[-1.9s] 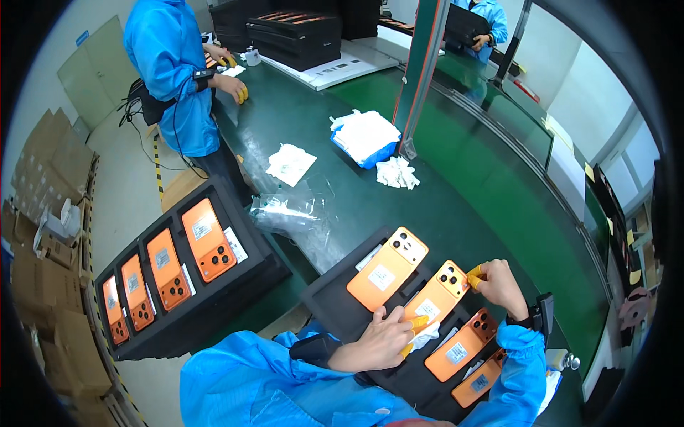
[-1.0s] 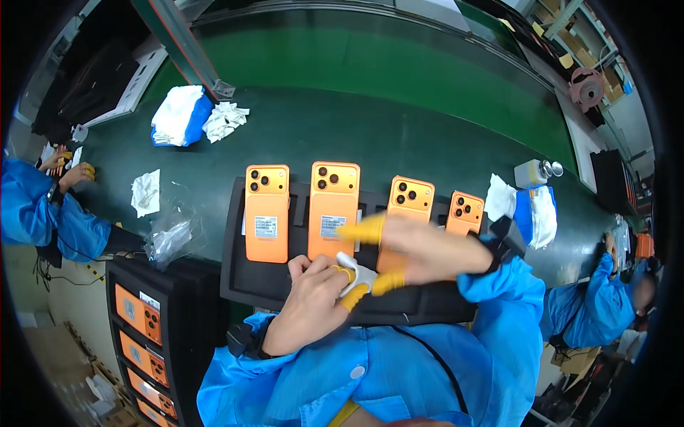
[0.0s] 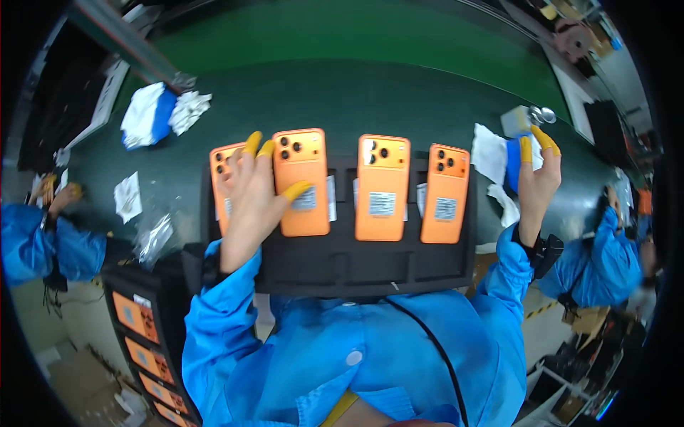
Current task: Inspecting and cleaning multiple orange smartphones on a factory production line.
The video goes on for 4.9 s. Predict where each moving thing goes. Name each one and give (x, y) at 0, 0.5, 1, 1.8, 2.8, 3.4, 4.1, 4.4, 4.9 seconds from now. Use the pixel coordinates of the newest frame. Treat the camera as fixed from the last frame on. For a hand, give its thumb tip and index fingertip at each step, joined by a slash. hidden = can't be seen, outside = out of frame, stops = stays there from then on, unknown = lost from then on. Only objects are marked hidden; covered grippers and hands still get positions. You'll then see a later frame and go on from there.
orange smartphone: (301, 183) (305, 193) (306, 201) stops
left hand: (297, 189)/(269, 147) (309, 196)/(281, 160) (305, 201)/(288, 167) stops
right hand: (522, 145)/(534, 133) (365, 214)/(383, 202) (362, 209)/(369, 204) (357, 204)/(369, 202) (355, 201)/(367, 198) (355, 204)/(367, 198) (357, 201)/(366, 197) (358, 203)/(367, 197) (350, 202)/(365, 197)

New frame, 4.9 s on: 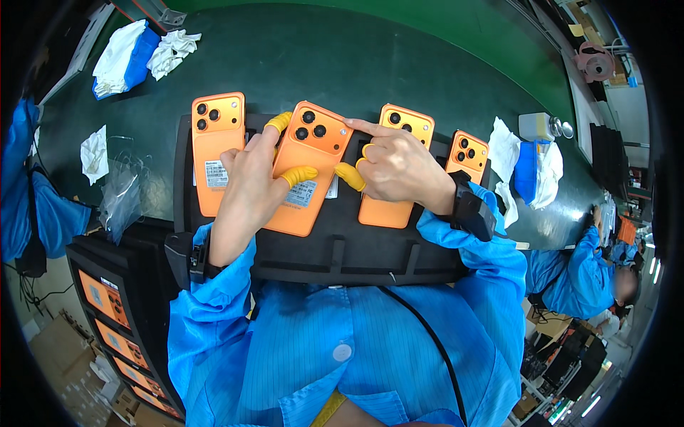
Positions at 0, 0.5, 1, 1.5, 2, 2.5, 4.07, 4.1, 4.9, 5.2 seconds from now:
orange smartphone: (307, 169) (307, 169) (313, 177) (323, 208) (323, 210) (316, 211) (324, 214) (324, 214) (339, 210) (342, 206)
left hand: (303, 172)/(286, 124) (300, 173)/(285, 129) (310, 184)/(292, 128) (324, 218)/(305, 159) (321, 219)/(299, 165) (319, 223)/(290, 179) (331, 224)/(305, 207) (332, 225)/(306, 207) (338, 221)/(319, 205) (339, 217)/(318, 204)
right hand: (357, 175)/(374, 173) (366, 181)/(378, 173) (390, 126)/(381, 119) (383, 168)/(361, 153) (378, 180)/(358, 164) (374, 200)/(357, 170) (372, 273)/(396, 277) (367, 275)/(394, 276) (366, 275)/(405, 275) (360, 303)/(400, 272)

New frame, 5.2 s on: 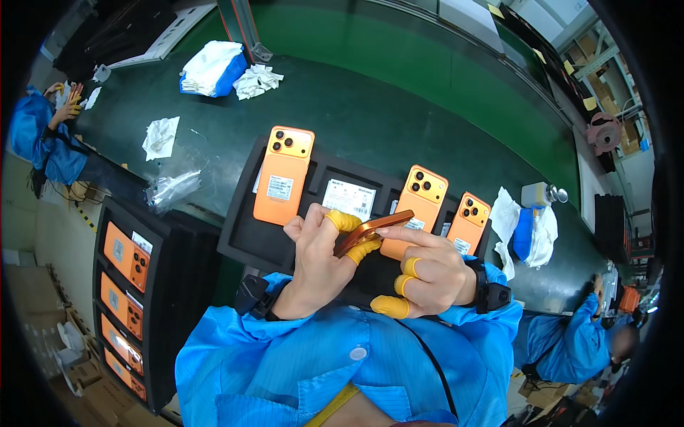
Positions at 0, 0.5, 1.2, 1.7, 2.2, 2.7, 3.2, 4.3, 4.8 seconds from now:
orange smartphone: (371, 232) (375, 231) (380, 227) (383, 228) (371, 224) (391, 243) (400, 220) (386, 222) (383, 221)
left hand: (366, 241)/(354, 226) (369, 239)/(359, 227) (374, 234)/(366, 223) (374, 234)/(367, 225) (371, 234)/(355, 216) (397, 247)/(377, 219) (404, 234)/(380, 218) (380, 228)/(369, 220) (377, 229)/(367, 217)
right hand: (375, 303)/(409, 285) (377, 300)/(416, 284) (401, 292)/(429, 281) (395, 287)/(427, 274) (417, 237)/(433, 235) (417, 248)/(421, 233) (439, 232)/(444, 217) (383, 296)/(418, 282) (390, 293)/(422, 280)

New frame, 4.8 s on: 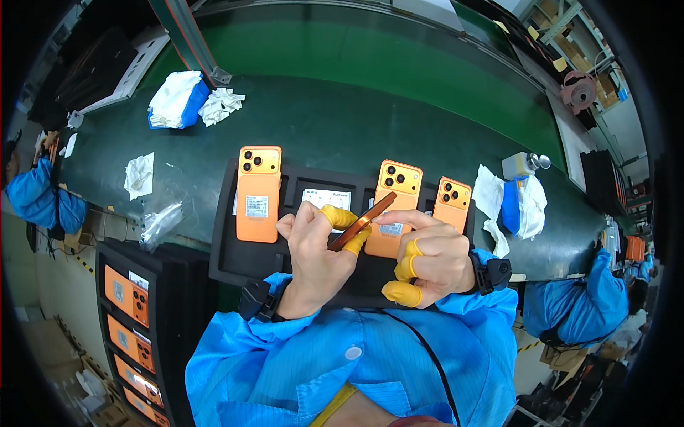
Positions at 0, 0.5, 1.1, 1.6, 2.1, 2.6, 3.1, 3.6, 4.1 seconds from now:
orange smartphone: (361, 222) (359, 222) (345, 228) (347, 228) (348, 229) (339, 231) (315, 242) (317, 238) (313, 207)
left hand: (357, 231)/(344, 221) (352, 233)/(339, 224) (346, 240)/(324, 232) (347, 240)/(327, 230) (347, 241)/(327, 232) (341, 242)/(318, 230) (322, 252)/(295, 232) (323, 248)/(297, 228) (320, 197)/(299, 179)
right hand: (376, 293)/(408, 274) (386, 287)/(415, 272) (379, 280)/(411, 268) (376, 278)/(407, 264) (373, 279)/(410, 266) (386, 268)/(411, 263) (368, 260)/(393, 256) (365, 258)/(386, 253) (361, 247)/(377, 241)

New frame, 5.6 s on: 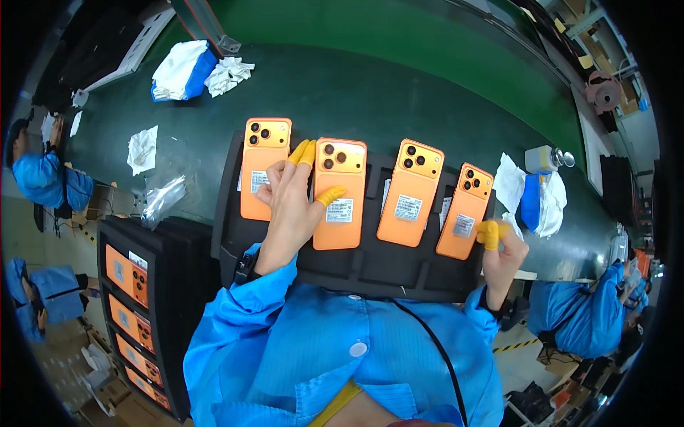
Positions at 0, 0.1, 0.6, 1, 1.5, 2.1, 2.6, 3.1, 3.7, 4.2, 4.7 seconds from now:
orange smartphone: (339, 194) (343, 192) (338, 194) (343, 198) (262, 176) (110, 133) (113, 123) (85, 130) stops
black foam tray of phones: (353, 222) (353, 222) (352, 217) (363, 215) (301, 192) (140, 147) (137, 129) (96, 142) stops
left hand: (334, 194)/(305, 157) (335, 190)/(317, 155) (244, 243)/(212, 231) (242, 224)/(226, 219) (152, 227)/(143, 218) (83, 186)/(80, 182) (96, 168)/(96, 177) (100, 175)/(99, 169) (77, 158)/(81, 144) (143, 323)/(136, 318) (164, 394)/(166, 398)
right hand: (482, 226)/(485, 226) (500, 242)/(498, 237) (489, 237)/(492, 229) (488, 212)/(493, 214) (500, 173)/(493, 160) (200, 91)/(223, 86) (163, 92)/(188, 91) (140, 144)/(144, 137) (235, 186)/(228, 185) (255, 199)/(242, 195) (253, 200)/(240, 198)

